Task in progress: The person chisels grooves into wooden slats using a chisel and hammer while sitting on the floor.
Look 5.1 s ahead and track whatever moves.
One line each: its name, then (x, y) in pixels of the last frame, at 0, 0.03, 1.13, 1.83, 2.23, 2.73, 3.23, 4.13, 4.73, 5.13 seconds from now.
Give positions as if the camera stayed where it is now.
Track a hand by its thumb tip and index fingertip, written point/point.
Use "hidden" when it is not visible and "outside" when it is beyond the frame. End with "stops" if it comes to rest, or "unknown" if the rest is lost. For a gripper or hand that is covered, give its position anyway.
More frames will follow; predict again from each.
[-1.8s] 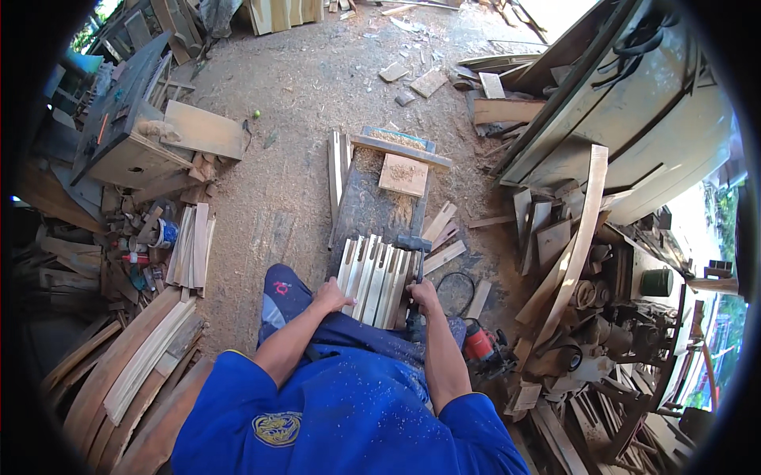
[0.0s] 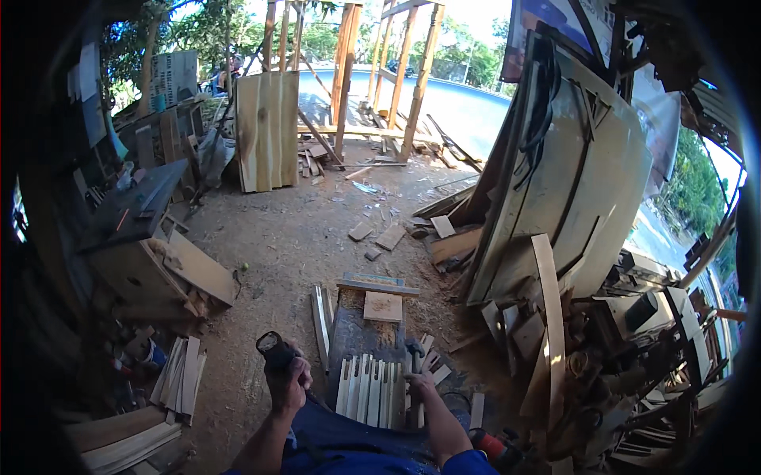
steel-headed hammer: (415, 366) (411, 361) (445, 432) (439, 429) (439, 428) (438, 428) (440, 426) (404, 287) (359, 355) (355, 354)
chisel with black-wrapped handle: (279, 356) (270, 360) (327, 331) (333, 331) (334, 333) (336, 332) (349, 338) (339, 357) (331, 368) (326, 369)
left hand: (301, 360)/(291, 344) (294, 363)/(285, 346) (345, 327)/(333, 316) (349, 336)/(351, 321) (348, 338)/(350, 326) (349, 340)/(351, 328) (362, 343)/(361, 333) (352, 362)/(351, 353) (349, 368)/(346, 362) (350, 364)/(350, 353)
right hand: (408, 375)/(408, 375) (407, 373)/(408, 372) (439, 434)/(454, 434) (436, 432)/(451, 431) (436, 432)/(451, 430) (436, 432)/(451, 430) (437, 431)/(453, 428) (376, 314)/(379, 300) (372, 363)/(375, 355) (374, 362)/(374, 354)

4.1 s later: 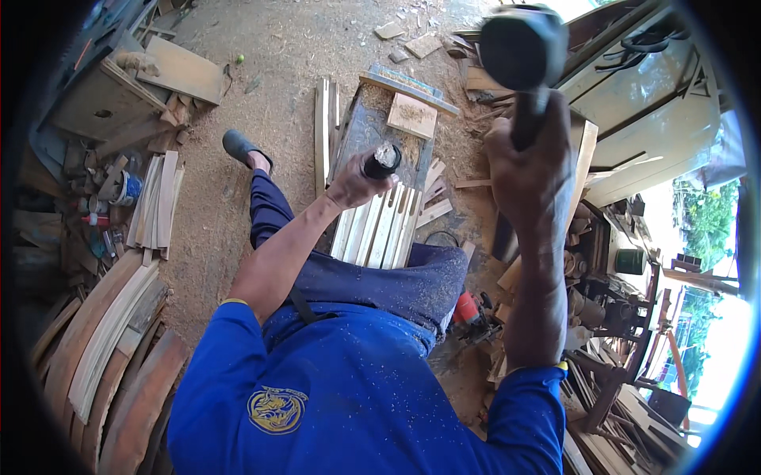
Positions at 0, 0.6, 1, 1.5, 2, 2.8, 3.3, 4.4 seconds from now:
steel-headed hammer: (527, 113) (410, 176) (405, 172) (454, 266) (448, 292) (451, 288) hidden (449, 285)
chisel with black-wrapped handle: (377, 169) (360, 181) (350, 179) (365, 234) (372, 135) (393, 142) (394, 142) (384, 135)
left hand: (393, 180)/(394, 167) (384, 187)/(382, 177) (386, 180)/(387, 164) (380, 237)/(384, 221) (404, 143)/(395, 137) (417, 155)/(408, 154) (416, 155)/(410, 154) (406, 151)/(405, 141)
right hand: (482, 134)/(498, 115) (427, 193)/(436, 185) (430, 193)/(432, 181) (454, 281)/(462, 273) (444, 300)/(454, 296) (447, 299)/(455, 294) unknown

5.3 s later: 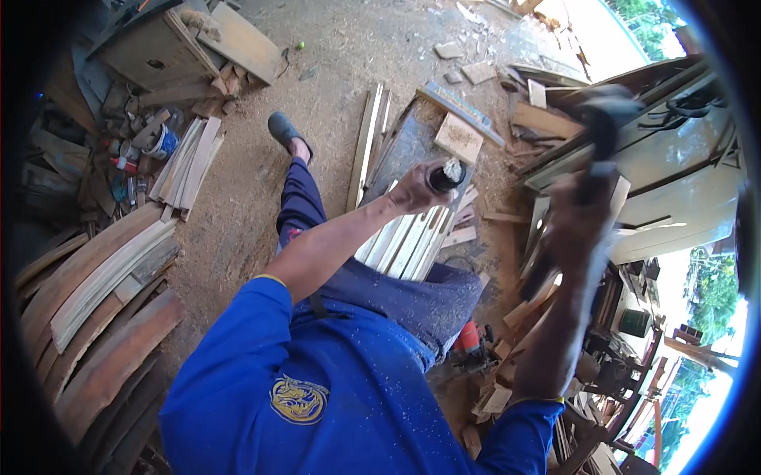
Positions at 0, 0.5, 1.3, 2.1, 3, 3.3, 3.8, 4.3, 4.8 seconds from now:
steel-headed hammer: (594, 166) (607, 142) (509, 264) (453, 321) (483, 289) (472, 152) (455, 192) (466, 172) (470, 205)
chisel with black-wrapped handle: (441, 179) (430, 178) (411, 203) (424, 162) (409, 158) (414, 167) (407, 188) (403, 174) (428, 146)
left hand: (460, 196)/(463, 176) (445, 199)/(444, 187) (425, 222)/(428, 209) (441, 173)/(441, 159) (419, 168)/(422, 157) (426, 184)/(430, 172) (419, 189)/(424, 171) (413, 188)/(418, 165) (441, 160)/(441, 154)
right hand: (565, 185)/(585, 167) (565, 161)/(592, 155) (495, 276)/(508, 269) (442, 330)/(451, 327) (473, 300)/(486, 291) (489, 190)/(498, 183) (469, 207)/(472, 196) (470, 195)/(484, 186) (473, 235)/(482, 224)

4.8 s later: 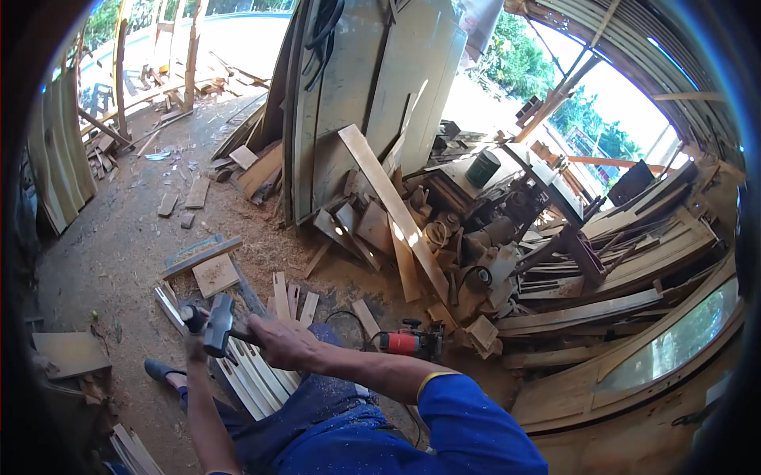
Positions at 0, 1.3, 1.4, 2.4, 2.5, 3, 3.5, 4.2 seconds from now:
steel-headed hammer: (240, 332) (355, 369) (355, 368) (355, 366) (354, 366) (258, 309) (213, 326) (360, 379)
chisel with black-wrapped handle: (196, 323) (184, 319) (186, 319) (189, 320) (190, 321) (198, 332) (219, 351) (183, 319)
left hand: (211, 321)/(207, 316) (200, 308)/(187, 309) (200, 308)/(188, 310) (201, 309)/(193, 310) (201, 309)/(193, 312) (210, 325)/(199, 320) (232, 340)/(220, 336) (190, 311)/(190, 300)
right hand: (265, 343)/(261, 329) (359, 379)/(363, 370) (359, 379)/(363, 370) (360, 377)/(363, 368) (360, 377)/(363, 368) (274, 320)/(271, 305) (234, 326)/(231, 318) (365, 388)/(366, 377)

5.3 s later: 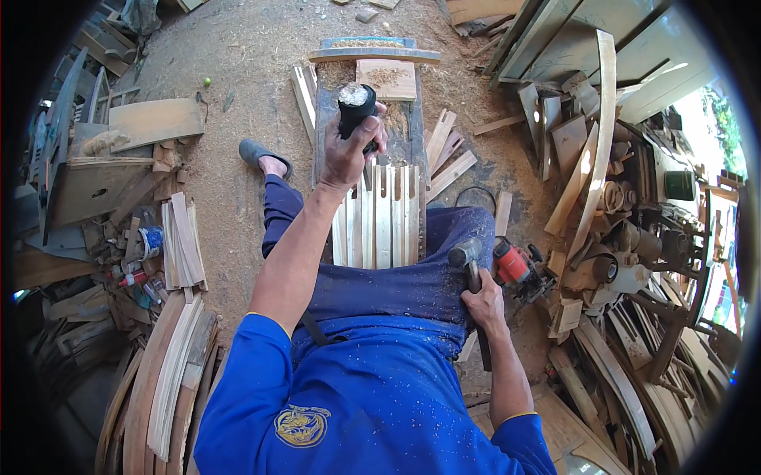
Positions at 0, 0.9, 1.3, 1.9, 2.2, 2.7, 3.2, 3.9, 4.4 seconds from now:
steel-headed hammer: (472, 275) (471, 277) (474, 277) (480, 275) (479, 272) (507, 247) (625, 139) (452, 137) (463, 115)
chisel with black-wrapped handle: (357, 120) (348, 119) (332, 128) (356, 117) (359, 121) (369, 133) (380, 150) (386, 171) (376, 166)
left hand: (373, 119)/(382, 110) (368, 113)/(374, 107) (351, 125)/(357, 112) (384, 119)/(382, 109) (386, 125)/(383, 112) (398, 144)/(392, 127) (408, 165)/(398, 140) (417, 186)/(409, 163) (399, 178)/(394, 156)
right hand: (469, 291)/(477, 277) (470, 291)/(478, 278) (472, 290)/(479, 279) (477, 288)/(482, 279) (476, 290)/(480, 276) (495, 254)/(507, 249) (553, 141)/(583, 84) (476, 175)/(480, 142) (467, 143)/(486, 110)

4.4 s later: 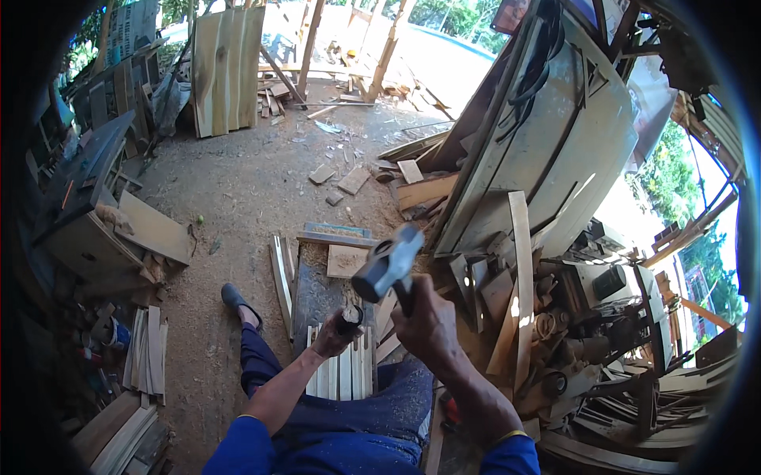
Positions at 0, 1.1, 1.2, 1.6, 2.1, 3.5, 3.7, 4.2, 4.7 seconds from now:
steel-headed hammer: (402, 289) (430, 372) (434, 390) (426, 410) (426, 405) (429, 403) (429, 401) (428, 402) (516, 289)
chisel with black-wrapped handle: (348, 323) (360, 290) (346, 352) (346, 355) (324, 292) (353, 302) (361, 305) (365, 299) (361, 315)
left hand: (364, 331)/(360, 317) (372, 305)/(367, 292) (362, 363)/(361, 348) (362, 358)/(357, 346) (349, 295)/(343, 288) (374, 311)/(370, 305) (379, 317)/(376, 311) (380, 315)/(378, 304) (377, 328)/(375, 309)
right hand: (404, 303)/(413, 285) (424, 384)/(434, 373) (430, 402)/(437, 391) (422, 422)/(430, 413) (422, 418)/(428, 410) (425, 417)/(429, 411) (424, 417)/(428, 411) (424, 417)/(429, 411) (487, 290)/(495, 275)

